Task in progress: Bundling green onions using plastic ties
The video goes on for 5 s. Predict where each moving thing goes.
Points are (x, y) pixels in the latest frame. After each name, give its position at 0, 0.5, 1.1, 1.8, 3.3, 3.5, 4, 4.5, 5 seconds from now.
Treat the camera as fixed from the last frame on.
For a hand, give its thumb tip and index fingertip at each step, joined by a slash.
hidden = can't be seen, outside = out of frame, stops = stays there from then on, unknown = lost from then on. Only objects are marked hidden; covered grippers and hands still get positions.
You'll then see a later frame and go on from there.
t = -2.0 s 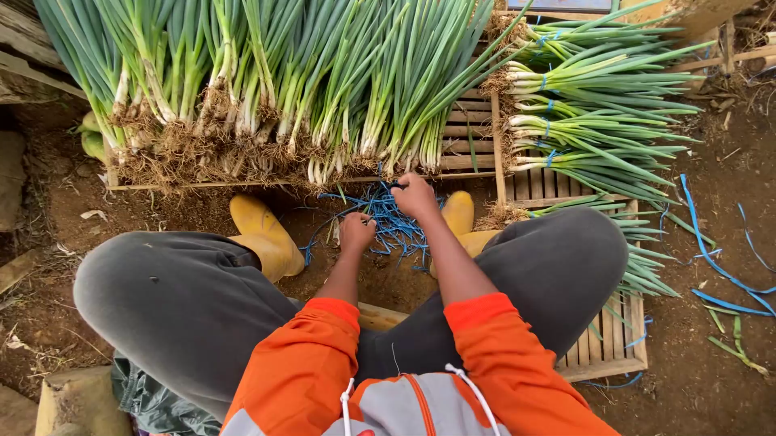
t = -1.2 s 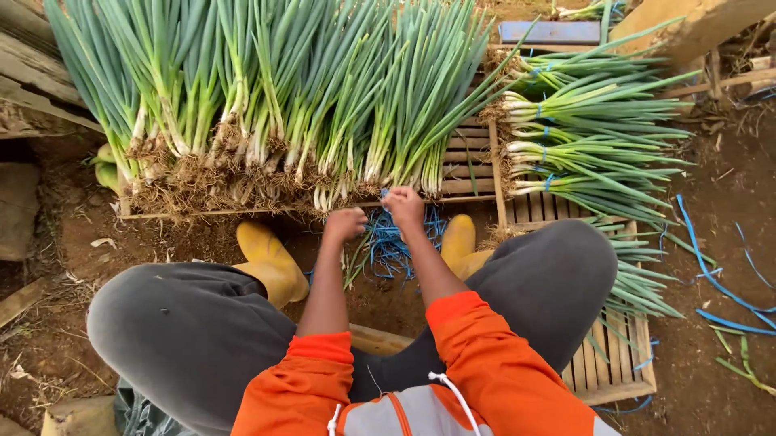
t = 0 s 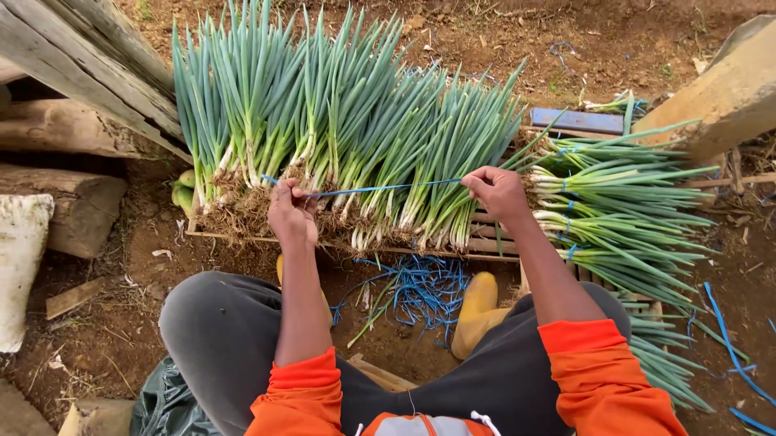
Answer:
blue plastic tie: (376, 188) (382, 238) (376, 216) (469, 149) (485, 197) (477, 158) (489, 166) (527, 149) (518, 153)
bunch of green onions: hidden hidden hidden (315, 96) (472, 100) (466, 104) (503, 111) (529, 113) (515, 108)
left hand: (277, 183)/(292, 182) (309, 178)/(322, 179) (297, 162)/(302, 162) (312, 156)/(304, 145) (431, 191)/(420, 167) (433, 185)/(419, 164) (434, 186)/(431, 186) (412, 175)/(411, 181) (435, 186)/(437, 176)
right hand: (466, 180)/(463, 184) (426, 172)/(428, 158) (402, 218)/(398, 232) (454, 151)/(436, 158) (428, 163)/(435, 165) (430, 161)/(439, 162) (437, 152)/(442, 169) (487, 137)/(477, 148) (467, 149)/(457, 152)

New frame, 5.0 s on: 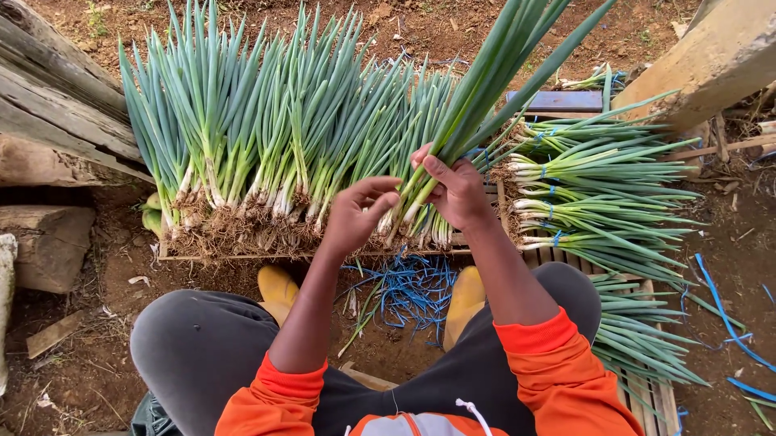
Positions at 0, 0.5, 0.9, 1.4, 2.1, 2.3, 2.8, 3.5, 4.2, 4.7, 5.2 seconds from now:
blue plastic tie: (481, 154) (477, 158) (486, 157) (506, 159) (533, 157) (555, 164) (529, 145) (499, 155) (472, 164) (477, 167) (472, 173)
bunch of green onions: (473, 107) (457, 111) (481, 110) (503, 109) (539, 107) (561, 108) (526, 101) (472, 107) (459, 115) (471, 114) (471, 118)
left hand: (399, 196)/(401, 184) (411, 219)/(413, 206) (400, 202)/(399, 198) (363, 186)/(367, 187) (395, 198)/(393, 201) (371, 225)/(367, 231) (312, 215)/(317, 234) (346, 191)/(353, 195) (415, 223)/(413, 212) (404, 222)/(406, 213) (399, 230)/(402, 226)
right hand: (427, 154)/(419, 157) (421, 165)/(415, 170) (433, 149)/(425, 156) (455, 138)/(448, 146) (490, 129)/(481, 134) (519, 122)/(509, 127) (477, 137)/(467, 140) (428, 169)/(419, 171) (420, 176)/(413, 176) (423, 174)/(418, 176) (415, 185)/(410, 184)

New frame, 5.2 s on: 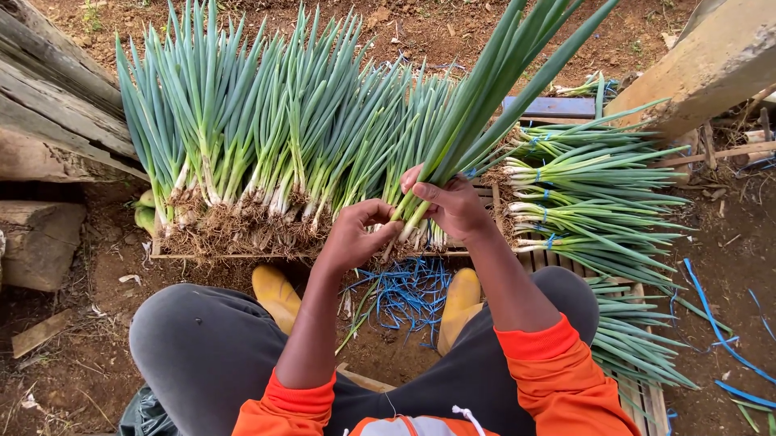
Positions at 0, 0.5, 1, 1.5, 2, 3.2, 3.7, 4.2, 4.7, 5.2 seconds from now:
blue plastic tie: (470, 173) (473, 174) (476, 175) (478, 186) (493, 178) (475, 171) (454, 176) (441, 172) (449, 159) (440, 162)
bunch of green onions: (470, 119) (466, 128) (474, 125) (505, 122) (520, 132) (475, 114) (443, 127) (419, 128) (423, 119) (418, 118)
left hand: (397, 228)/(400, 225) (387, 234)/(401, 228) (402, 231)/(400, 234) (391, 206)/(393, 204) (372, 196)/(373, 199) (431, 241)/(416, 212) (424, 240)/(423, 232) (424, 239)/(405, 194) (306, 184)/(286, 178) (296, 177)/(294, 184)
right hand: (414, 184)/(409, 183) (424, 180)/(413, 182) (423, 178)/(413, 178) (419, 168)/(424, 182) (442, 154)/(440, 170) (410, 170)/(414, 190) (400, 180)/(406, 214) (397, 182)/(405, 214) (405, 179)/(413, 215) (401, 180)/(414, 208)

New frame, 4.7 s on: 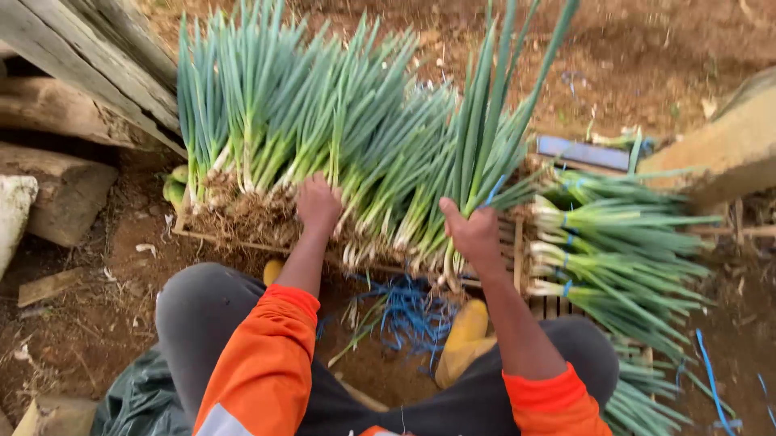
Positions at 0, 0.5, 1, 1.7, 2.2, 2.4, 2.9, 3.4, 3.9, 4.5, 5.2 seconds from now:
blue plastic tie: (495, 191) (482, 193) (507, 186) (499, 212) (499, 208) (516, 193) (543, 205) (515, 197) (500, 209) (476, 233) (465, 225)
bunch of green onions: (475, 148) (468, 145) (491, 148) (488, 151) (485, 150) (490, 153) (526, 157) (498, 150) (494, 155) (466, 156) (461, 161)
left hand: (339, 189)/(322, 179) (331, 180)/(326, 186) (413, 210)/(415, 201) (458, 240)/(454, 237) (448, 232)/(441, 218) (439, 229)/(437, 226) (402, 209)/(404, 210) (441, 244)/(443, 231) (461, 254)/(457, 232) (442, 252)/(438, 236) (424, 250)/(416, 247)
right hand: (446, 203)/(448, 239) (440, 203)/(447, 232) (451, 192)/(448, 223) (463, 201)/(461, 219) (442, 197)/(439, 201) (441, 199)/(441, 194) (474, 189)/(470, 183) (451, 196)/(444, 199) (444, 201)/(455, 211) (420, 219)/(435, 228) (409, 217)/(417, 224)

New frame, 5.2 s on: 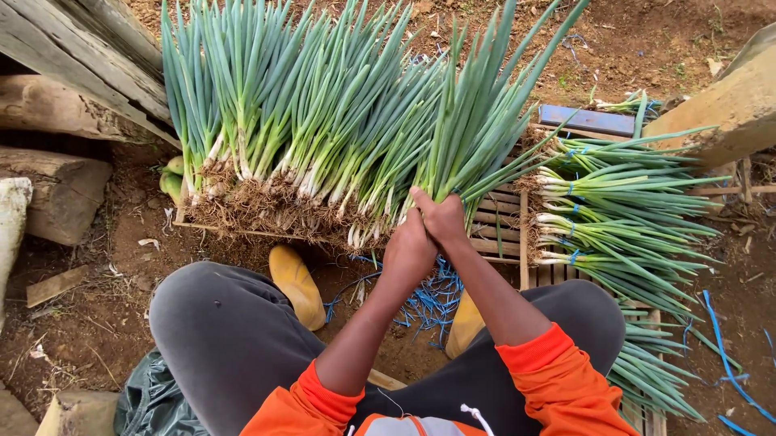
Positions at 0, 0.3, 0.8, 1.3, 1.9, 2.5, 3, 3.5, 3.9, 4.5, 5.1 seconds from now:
blue plastic tie: (469, 199) (465, 196) (457, 191) (496, 180) (490, 177) (493, 178) (489, 185) (505, 217) (515, 240) (507, 219) (498, 218)
bunch of green onions: (463, 133) (463, 132) (467, 128) (511, 117) (505, 110) (508, 117) (493, 115) (492, 117) (491, 119) (492, 121) (481, 120)
left hand: (430, 227)/(421, 225) (424, 225)/(421, 233) (439, 227)/(430, 213) (323, 148)/(306, 140) (298, 166)/(293, 163) (424, 175)/(423, 186) (457, 210)/(446, 189) (452, 208)/(446, 189) (449, 211)/(450, 191) (460, 209)/(442, 182) (437, 202)/(434, 200)
right hand: (411, 195)/(421, 201) (413, 194)/(419, 201) (415, 193)/(420, 200) (457, 170)/(461, 177) (449, 163)/(453, 182) (459, 168)/(452, 194) (460, 176)/(462, 199) (452, 177)/(453, 197) (450, 179)/(446, 193) (452, 189)/(438, 172) (409, 198)/(413, 179)

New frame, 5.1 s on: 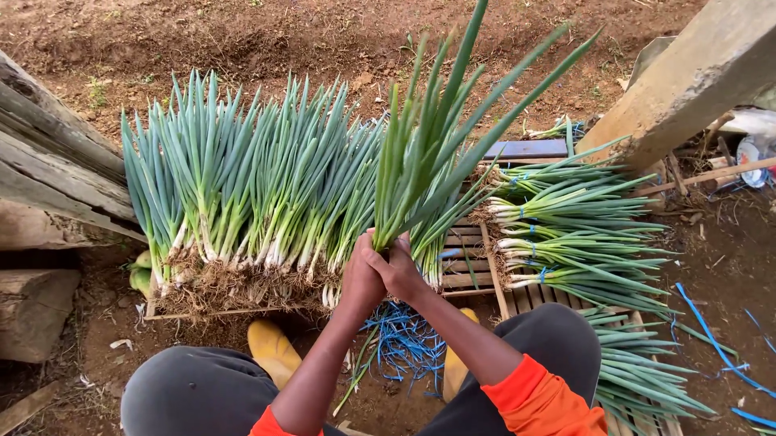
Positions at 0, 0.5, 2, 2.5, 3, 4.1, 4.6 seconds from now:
blue plastic tie: (449, 253) (420, 242) (340, 268) (267, 223) (267, 222) (273, 208) (269, 217)
bunch of green onions: (412, 170) (332, 173) (331, 147) (341, 224) (348, 224) (349, 242) (347, 250)
left hand: (388, 249)/(385, 247) (380, 251)/(383, 261) (323, 226)/(318, 232) (260, 250)/(259, 250) (258, 252)/(255, 249) (248, 244)/(265, 245) (252, 246)/(261, 249)
right hand: (362, 250)/(366, 232) (375, 242)/(366, 232) (497, 170)/(493, 164) (457, 158)/(459, 134) (439, 172)/(439, 166) (444, 171)/(442, 172) (446, 176)/(449, 174)

